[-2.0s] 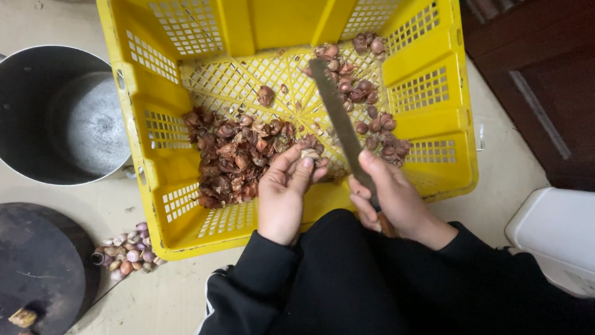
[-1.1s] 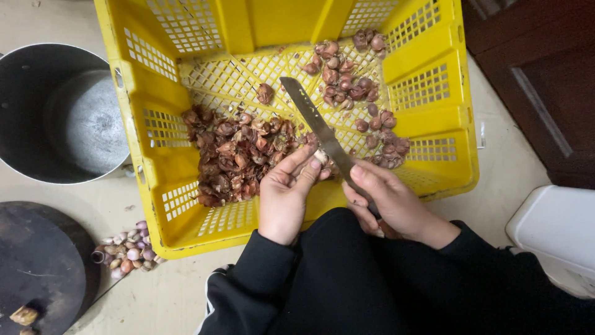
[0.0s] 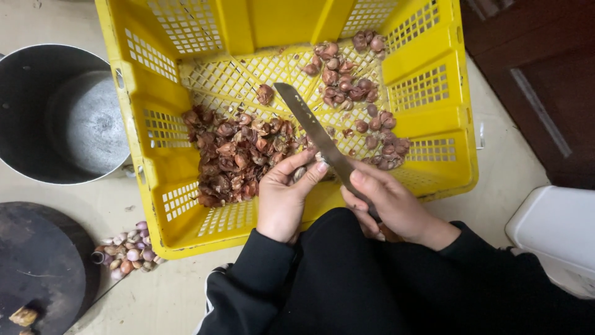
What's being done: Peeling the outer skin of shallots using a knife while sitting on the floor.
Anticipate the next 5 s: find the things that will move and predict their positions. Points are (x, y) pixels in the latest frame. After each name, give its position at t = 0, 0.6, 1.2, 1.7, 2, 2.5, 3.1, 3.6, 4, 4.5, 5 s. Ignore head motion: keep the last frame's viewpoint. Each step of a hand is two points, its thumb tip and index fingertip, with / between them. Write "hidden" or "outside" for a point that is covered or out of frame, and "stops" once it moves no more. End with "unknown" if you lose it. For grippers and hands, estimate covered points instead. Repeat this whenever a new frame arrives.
large knife with wooden handle: (327, 149) (338, 150) (345, 144) (337, 147) (346, 143) (331, 148) (336, 147) (326, 153) (335, 151) (352, 136) (319, 148)
left hand: (324, 170)/(312, 156) (324, 166)/(313, 154) (321, 162)/(311, 150) (319, 165)/(310, 149) (315, 162)/(309, 146) (320, 162)/(311, 149) (319, 162)/(314, 149) (319, 163)/(313, 150) (316, 163)/(312, 148) (316, 162)/(313, 144) (319, 166)/(314, 150)
right hand: (355, 171)/(328, 155) (362, 156)/(369, 210) (368, 151)/(367, 204) (360, 161)/(354, 197) (366, 148)/(365, 201) (353, 167)/(328, 164) (358, 163)/(353, 202) (352, 177)/(329, 159) (361, 164)/(357, 208) (373, 150)/(350, 165) (349, 180)/(332, 150)

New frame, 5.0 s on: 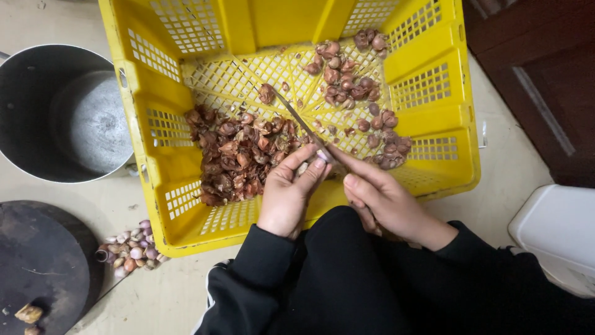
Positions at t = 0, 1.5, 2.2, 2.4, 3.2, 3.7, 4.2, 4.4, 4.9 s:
large knife with wooden handle: (320, 147) (333, 142) (334, 142) (348, 135) (329, 149) (336, 147) stops
small purple shallot: (323, 155) (318, 151) (327, 156) (337, 164) (326, 155) stops
small purple shallot: (301, 168) (295, 166) (302, 172) (311, 177) (304, 171) hidden hidden hidden (304, 171)
left hand: (320, 165)/(315, 149) (319, 158)/(311, 147) (329, 165)/(318, 155) (338, 171)/(330, 158) (329, 167)/(318, 150) (328, 165)/(322, 151) stops
right hand: (350, 179)/(333, 149) (357, 166)/(335, 163) (357, 167)/(340, 149) (368, 151)/(348, 146) (358, 176)/(336, 150) (365, 169)/(338, 152) (368, 171)/(339, 168) (369, 169)/(342, 174) (363, 172)/(337, 152)

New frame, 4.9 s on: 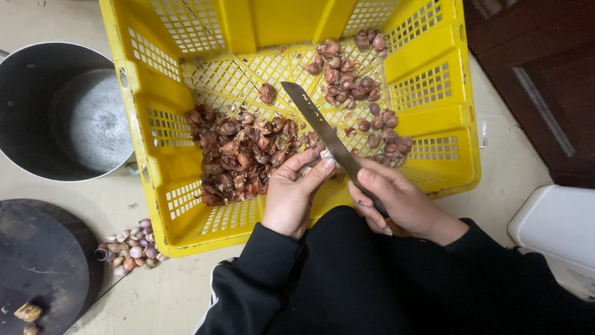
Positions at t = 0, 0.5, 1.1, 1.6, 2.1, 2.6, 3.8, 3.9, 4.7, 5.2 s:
large knife with wooden handle: (337, 148) (345, 143) (331, 148) (332, 151) (350, 136) (336, 144) (313, 143) (307, 149) (314, 149) (312, 146)
small purple shallot: (327, 155) (328, 154) (324, 152) (324, 153) (288, 165) (112, 254) hidden hidden hidden hidden
small purple shallot: (306, 170) hidden hidden hidden hidden hidden (282, 142) (294, 145) (300, 151) (301, 150)
left hand: (331, 166)/(323, 154) (328, 163)/(323, 149) (320, 161)/(318, 145) (320, 160)/(319, 149) (278, 168)/(286, 156) (110, 255)/(105, 251) (278, 151)/(285, 139) (288, 150)/(296, 140) (297, 155)/(300, 149) (299, 156)/(298, 146)
right hand: (364, 171)/(339, 152) (367, 161)/(339, 152) (358, 179)/(339, 150) (361, 176)/(340, 151) (370, 141)/(361, 191) (356, 155)/(350, 187) (339, 171)/(316, 152) (336, 173)/(312, 151) (344, 154)/(349, 206) (340, 165)/(319, 183)

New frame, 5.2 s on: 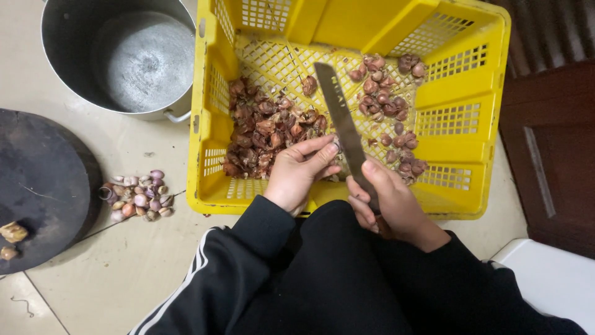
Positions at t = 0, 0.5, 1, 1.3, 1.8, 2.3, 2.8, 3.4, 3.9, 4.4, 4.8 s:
large knife with wooden handle: (350, 140) (357, 138) (345, 142) (348, 140) (352, 139) (351, 140) (371, 132) (353, 139) (351, 141) (357, 140) (361, 138)
small purple shallot: (336, 141) (338, 144) (338, 148) (339, 149) (341, 149) (342, 150) (344, 152) (333, 141) stops
right hand: (372, 164)/(345, 176) (376, 148)/(369, 195) (363, 167)/(353, 135) (366, 163)/(351, 139) (373, 164)/(353, 150) (368, 162)/(351, 144) (387, 142)/(372, 186) (377, 156)/(363, 194) (375, 167)/(348, 178) (379, 150)/(373, 195) (381, 149)/(371, 193)

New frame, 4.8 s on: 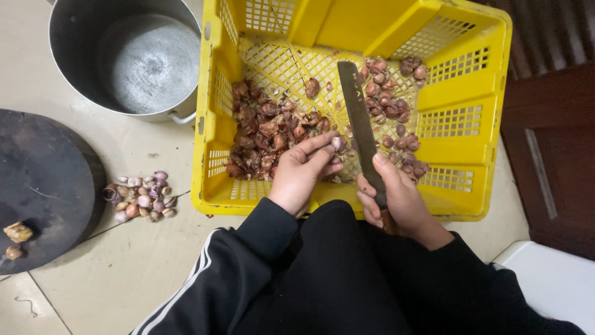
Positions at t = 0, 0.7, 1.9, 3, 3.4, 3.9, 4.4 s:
large knife with wooden handle: (363, 138) (395, 136) (541, 146) (536, 153) (535, 152) (526, 147) (395, 133)
small purple shallot: (337, 143) (141, 197) hidden hidden hidden hidden hidden
small brown-skinned shallot: hidden hidden hidden hidden hidden (401, 135) (384, 142)
left hand: (333, 148)/(333, 135) (145, 200)/(138, 195) (404, 155)/(406, 153) (397, 175)/(390, 165) (401, 181)/(391, 175) (401, 142)/(401, 142) (386, 153)/(381, 144)
right hand: (383, 149)/(372, 193) (406, 145)/(378, 139) (558, 153)/(509, 148) (555, 162)/(502, 155) (553, 161)/(503, 155) (540, 158)/(492, 153) (412, 176)/(405, 135)

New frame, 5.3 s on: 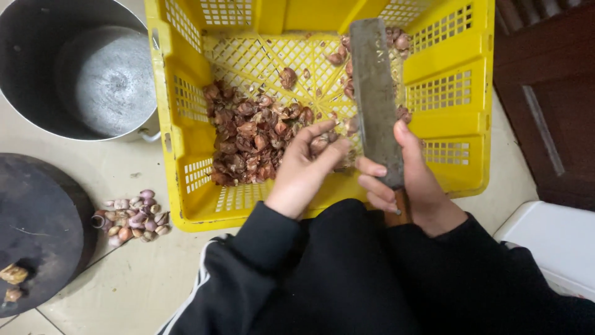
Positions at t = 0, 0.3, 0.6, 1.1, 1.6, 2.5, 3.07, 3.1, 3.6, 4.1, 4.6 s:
large knife with wooden handle: (379, 121) (363, 125) (350, 127) (333, 141) (330, 143) (359, 127) (349, 134) (349, 134) (330, 149) (336, 141) (360, 127)
small brown-skinned shallot: (327, 138) (334, 124) (320, 127) (324, 150) (322, 153) (337, 141) (335, 140) (334, 140) (320, 154) (336, 154) (338, 148)
left hand: (346, 145)/(333, 128) (338, 135)/(331, 125) (325, 139)/(318, 124) (333, 152)/(332, 141) (335, 153)/(334, 152) (335, 144)/(338, 132) (332, 147)/(332, 136) (332, 147)/(332, 137) (332, 150)/(332, 152) (341, 154)/(338, 152) (336, 152)/(337, 145)
right hand: (407, 106)/(382, 162) (395, 127)/(373, 184) (368, 157)/(353, 135) (353, 178)/(345, 133) (351, 178)/(343, 139) (379, 150)/(353, 161) (371, 152)/(347, 166) (371, 154)/(346, 163) (347, 182)/(341, 133) (356, 166)/(349, 154) (392, 136)/(382, 188)

